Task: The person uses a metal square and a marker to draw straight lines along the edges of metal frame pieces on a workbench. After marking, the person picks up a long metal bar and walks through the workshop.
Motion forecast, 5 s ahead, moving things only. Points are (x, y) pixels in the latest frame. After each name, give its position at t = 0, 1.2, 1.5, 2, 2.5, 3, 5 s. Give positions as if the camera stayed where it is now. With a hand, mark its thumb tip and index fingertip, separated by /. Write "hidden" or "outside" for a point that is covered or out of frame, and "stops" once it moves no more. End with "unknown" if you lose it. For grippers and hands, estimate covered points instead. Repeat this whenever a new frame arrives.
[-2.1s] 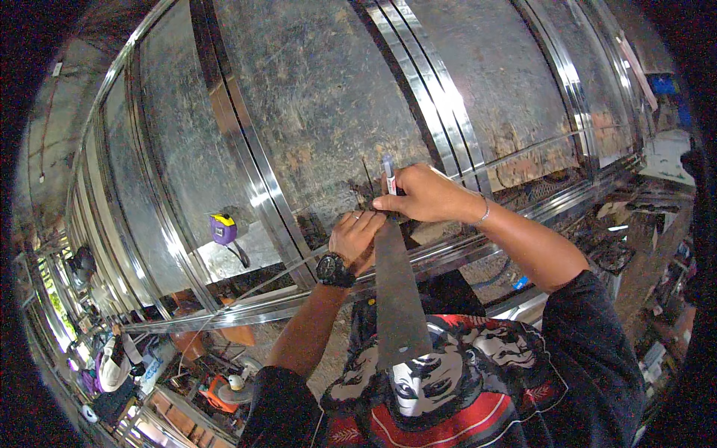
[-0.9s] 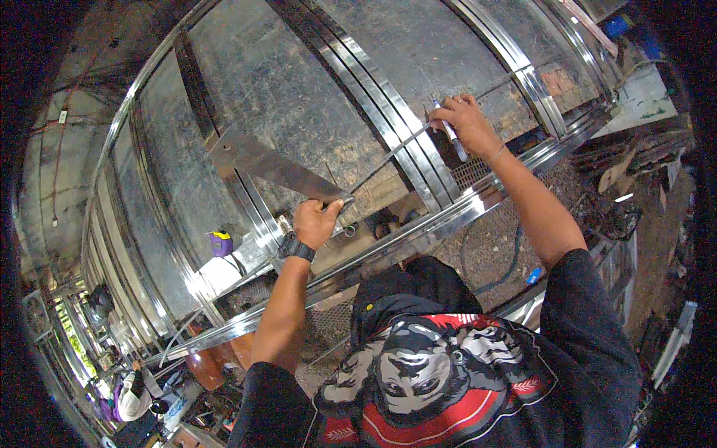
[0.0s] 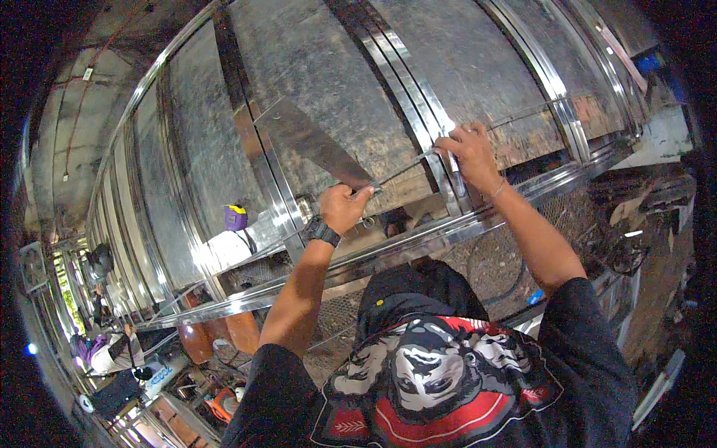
steel try square: (314, 142) (328, 146) (329, 147) (330, 147) (333, 149) (335, 152) (348, 187)
white marker pen: (453, 160) (450, 164) (452, 169) (452, 168) (452, 168) (452, 167) (409, 108)
left hand: (376, 190)/(349, 208) (373, 191)/(354, 208) (374, 192)/(356, 207) (374, 192)/(356, 207) (376, 191)/(356, 209) (376, 192)/(356, 209) (373, 201)/(368, 212)
right hand: (442, 150)/(441, 146) (438, 154)/(435, 147) (437, 154)/(436, 148) (437, 155)/(436, 147) (437, 154)/(436, 147) (439, 155)/(435, 146) (384, 134)/(390, 133)

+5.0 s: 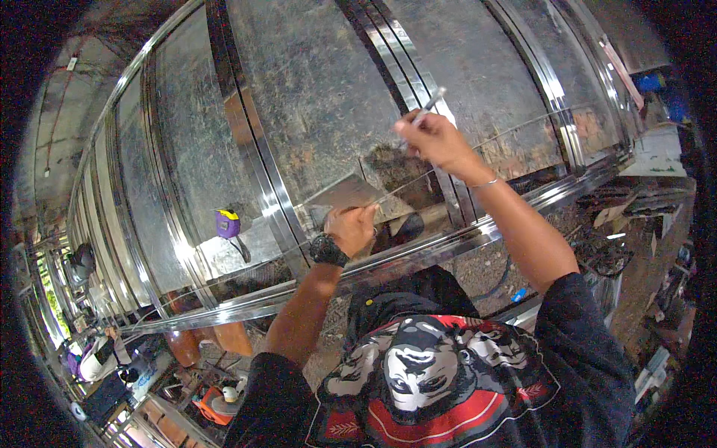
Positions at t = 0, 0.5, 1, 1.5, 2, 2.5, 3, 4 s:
steel try square: (347, 193) (324, 168) (323, 160) (330, 159) (336, 162) (347, 175) (349, 207) (354, 213)
white marker pen: (421, 116) (477, 160) (457, 176) (452, 180) (452, 179) (452, 181) (425, 151) (377, 152)
left hand: (374, 208)/(367, 218) (375, 200)/(355, 213) (378, 200)/(351, 214) (379, 198)/(353, 215) (378, 198)/(357, 215) (380, 199)/(359, 216) (378, 204)/(374, 203) (375, 205)/(375, 204)
right hand: (393, 142)/(398, 140) (474, 152)/(466, 144) (449, 164)/(444, 159) (447, 165)/(438, 161) (441, 168)/(439, 159) (442, 169)/(438, 159) (414, 153)/(419, 160) (365, 173)/(382, 176)

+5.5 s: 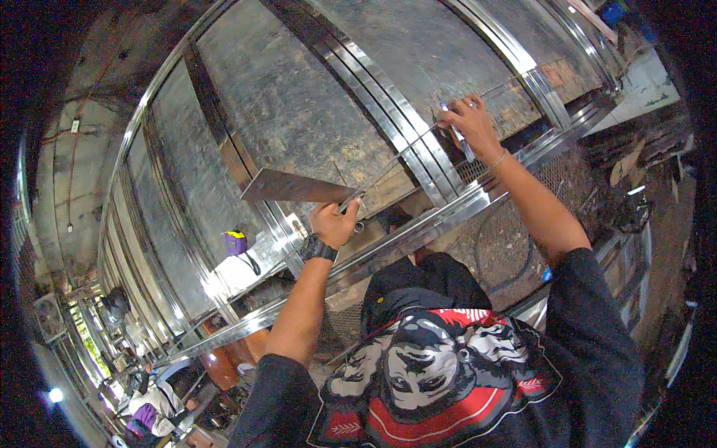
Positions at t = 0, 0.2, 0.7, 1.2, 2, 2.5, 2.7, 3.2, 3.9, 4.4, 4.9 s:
steel try square: (297, 188) (300, 187) (307, 183) (311, 183) (313, 181) (316, 184) (317, 186) (319, 189) (328, 196) stops
white marker pen: (457, 133) (452, 140) (434, 158) (431, 161) (431, 161) (430, 161) (430, 160) (430, 160) (376, 140) (355, 146) (349, 149)
long thin metal rod: (394, 160) (393, 161) (385, 170) (383, 171) (383, 172) (383, 172) (383, 172) (384, 172) (380, 178) stops
left hand: (357, 201)/(340, 219) (359, 201)/(342, 219) (363, 200)/(342, 222) (361, 200)/(344, 222) (360, 199)/(344, 220) (360, 199)/(349, 213) (362, 197)/(347, 217) (362, 200)/(347, 219) (363, 200)/(356, 205) stops
right hand: (450, 125)/(441, 119) (443, 130)/(436, 124) (420, 146)/(417, 141) (415, 150)/(413, 143) (416, 151)/(413, 144) (416, 151)/(413, 143) (418, 150)/(412, 144) (417, 151)/(412, 145) (362, 154)/(374, 155) (341, 165)/(362, 169) (339, 171)/(361, 172)

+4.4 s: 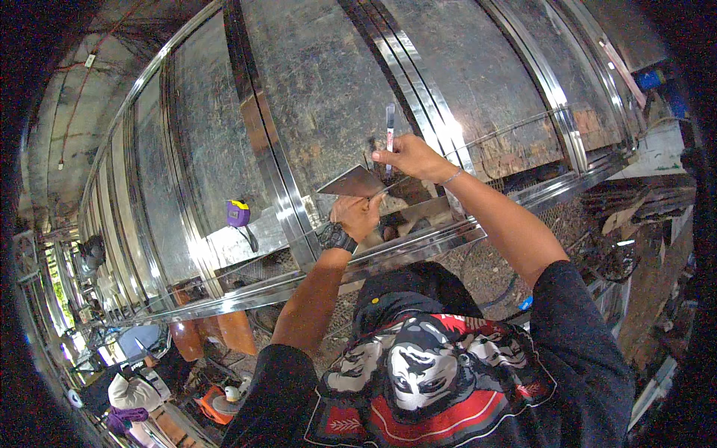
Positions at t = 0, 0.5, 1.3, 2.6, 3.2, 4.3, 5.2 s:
steel try square: (353, 184) (353, 183) (340, 180) (332, 173) (340, 174) (346, 179) (348, 184)
white marker pen: (390, 141) (384, 143) (478, 156) (465, 176) (453, 185) stops
long thin metal rod: (403, 180) (404, 181) (418, 170) (416, 172) (409, 175) stops
left hand: (382, 196)/(374, 200) (381, 199)/(374, 204) (382, 196)/(362, 210) (387, 197)/(361, 207) (387, 197)/(361, 209) (390, 193)/(365, 213) (384, 197)/(364, 214)
right hand: (373, 157)/(390, 166) (370, 163)/(389, 169) (468, 151)/(463, 134) (460, 157)/(451, 154) (447, 166)/(438, 161) stops

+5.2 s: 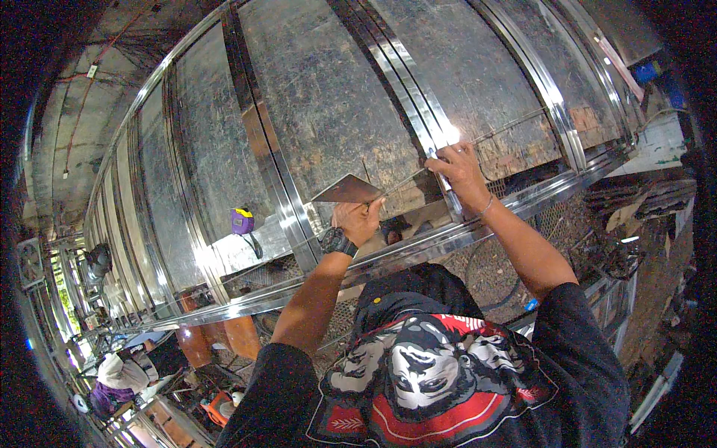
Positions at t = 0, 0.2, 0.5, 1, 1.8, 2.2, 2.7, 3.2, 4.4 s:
steel try square: (348, 190) (349, 192) (353, 196) (357, 198) (352, 202) (360, 200) (364, 215) hidden (340, 200)
white marker pen: (447, 185) (448, 185) (422, 137) (381, 156) (379, 160) (384, 153) (456, 46) outside (498, 130)
long thin metal rod: (406, 180) (405, 180) (408, 181) (407, 191) (412, 189) (414, 188) (423, 182) (424, 220) (417, 184)
left hand: (384, 202)/(364, 220) (384, 202)/(365, 218) (383, 201)/(368, 215) (382, 203)/(378, 202) (382, 203)/(377, 205) (381, 206)/(381, 205) (382, 210)/(380, 209) (371, 259)/(373, 238) (377, 206)/(366, 212)
right hand: (441, 169)/(430, 164) (441, 169)/(428, 161) (411, 147)/(410, 146) (372, 172)/(384, 176) (372, 178)/(387, 179) (375, 164)/(386, 173) (453, 55)/(445, 32) outside (483, 132)/(484, 120)

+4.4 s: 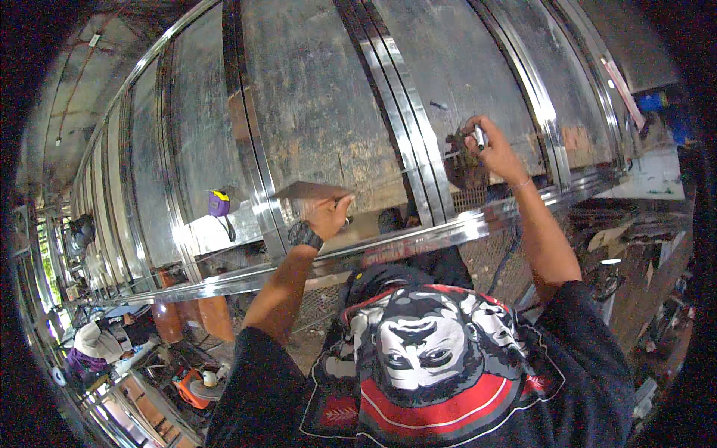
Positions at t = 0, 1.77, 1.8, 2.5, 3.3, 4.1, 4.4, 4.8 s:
steel try square: (314, 192) (313, 164) (314, 165) (316, 160) (320, 170) (321, 168) (321, 167) (322, 173)
white marker pen: (479, 138) (443, 167) (443, 168) (436, 172) stops
right hand: (464, 139)/(467, 127) (449, 168)/(435, 161) (449, 168)/(434, 162) (442, 167)/(428, 161) stops

